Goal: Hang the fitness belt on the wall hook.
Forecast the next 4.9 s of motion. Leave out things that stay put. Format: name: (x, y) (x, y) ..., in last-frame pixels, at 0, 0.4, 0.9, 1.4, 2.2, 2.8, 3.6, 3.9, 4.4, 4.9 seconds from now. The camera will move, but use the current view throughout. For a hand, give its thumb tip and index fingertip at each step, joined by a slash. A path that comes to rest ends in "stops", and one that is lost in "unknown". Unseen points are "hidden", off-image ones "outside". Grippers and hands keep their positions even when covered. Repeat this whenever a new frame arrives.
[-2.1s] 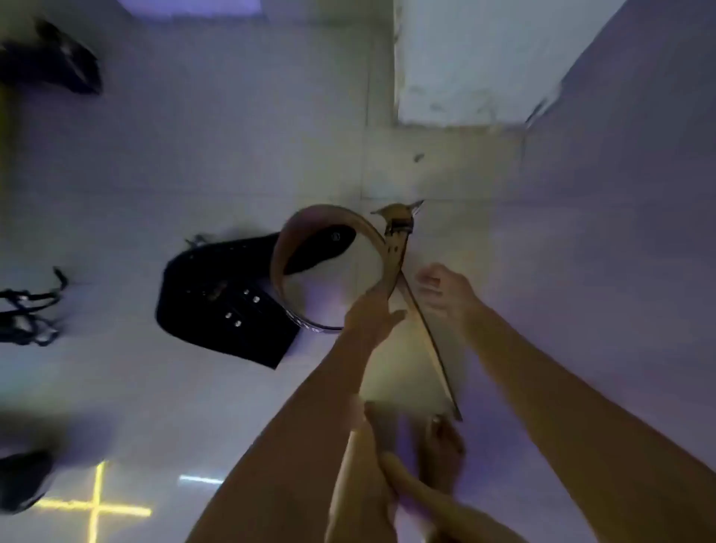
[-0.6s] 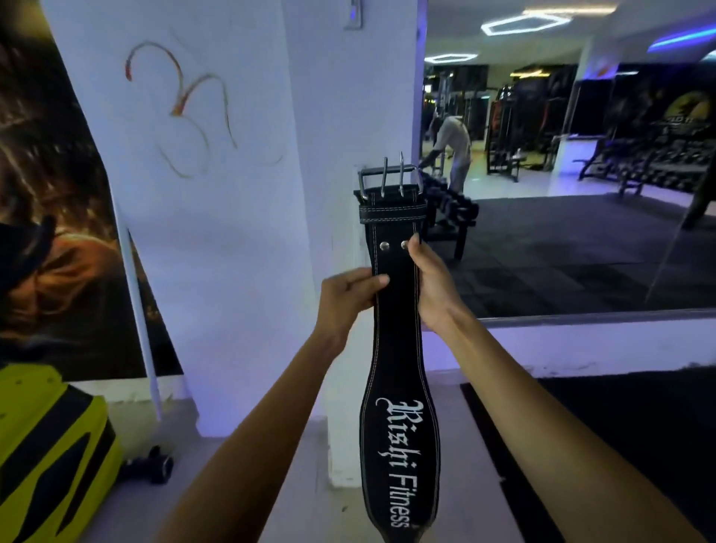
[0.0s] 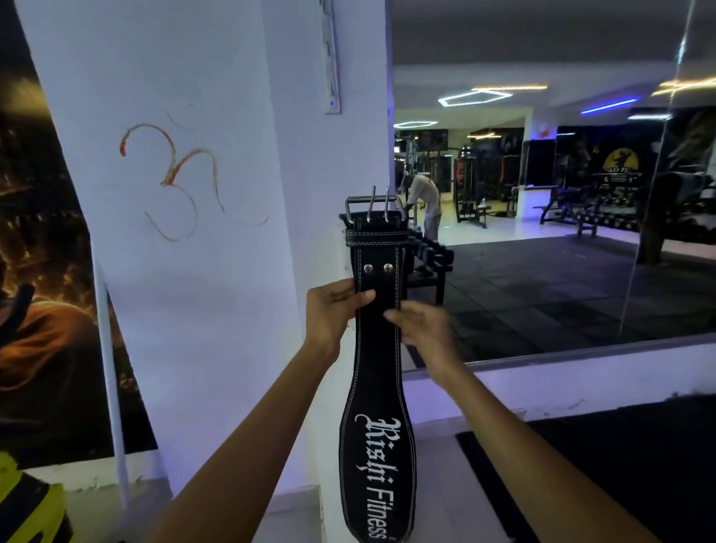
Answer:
black Rishi Fitness belt: (377, 431) (382, 425) (388, 421) (396, 425) (393, 446) (390, 447) (385, 435) (382, 409) (368, 390) (339, 296)
left hand: (373, 298)/(372, 282) (382, 292)/(381, 272) (377, 288)/(380, 275) (378, 396)/(378, 394) (385, 320)/(383, 299) (382, 321)/(379, 301) (354, 270)/(367, 274) (354, 246)/(377, 261) (327, 236)/(351, 249) (304, 146)/(322, 179)
right hand: (382, 313)/(382, 314) (392, 313)/(393, 313) (395, 276)/(381, 275) (403, 264)/(400, 263) (412, 413)/(410, 408) (411, 321)/(396, 326) (380, 283)/(365, 273) (389, 238)/(368, 250) (352, 241)/(351, 253) (351, 143)/(341, 180)

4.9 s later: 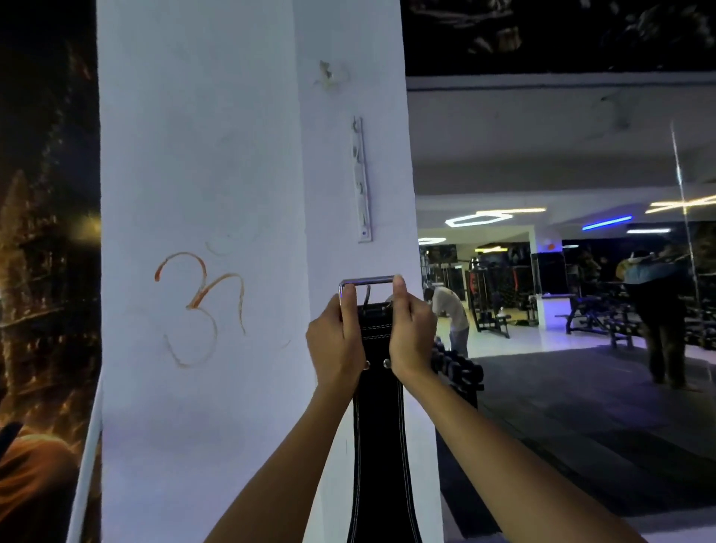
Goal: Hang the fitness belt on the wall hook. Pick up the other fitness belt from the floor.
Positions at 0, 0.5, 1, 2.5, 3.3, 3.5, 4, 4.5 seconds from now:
black Rishi Fitness belt: (380, 459) (366, 300) (371, 296) (383, 376) outside stops
left hand: (347, 282)/(366, 317) (340, 180)/(347, 201) (354, 191)/(349, 205) (356, 402)/(358, 399) outside outside outside outside
right hand: (397, 276)/(386, 315) (376, 175)/(375, 191) (365, 191)/(376, 205) (406, 405)/(403, 410) outside outside outside outside

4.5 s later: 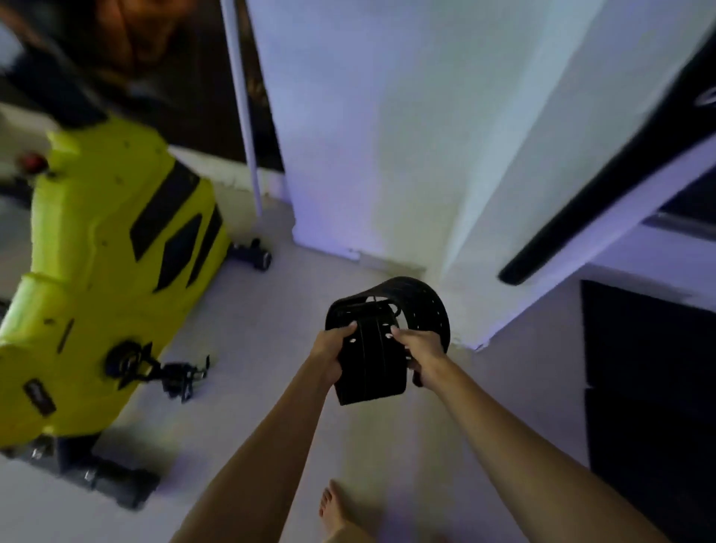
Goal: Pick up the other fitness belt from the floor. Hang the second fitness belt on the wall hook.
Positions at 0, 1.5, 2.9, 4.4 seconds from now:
wide black USI belt: (383, 334) (622, 424) outside outside
left hand: (360, 327)/(365, 332) (690, 348)/(711, 321) unknown
right hand: (389, 332)/(388, 338) outside/(715, 254) unknown

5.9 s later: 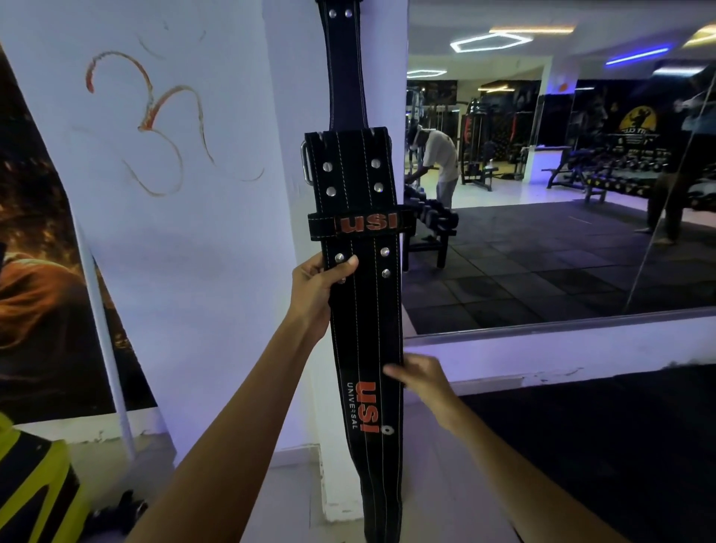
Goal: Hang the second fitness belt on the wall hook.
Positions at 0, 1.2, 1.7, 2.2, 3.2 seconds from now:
wide black USI belt: (368, 347) (367, 358) (365, 350) (344, 282) (343, 60)
left hand: (358, 263)/(356, 261) (324, 219)/(346, 225) (314, 197)/(339, 226) (288, 123)/(312, 155) outside
right hand: (379, 369)/(382, 371) (383, 212)/(361, 227) (381, 196)/(360, 218) (372, 118)/(353, 150) outside

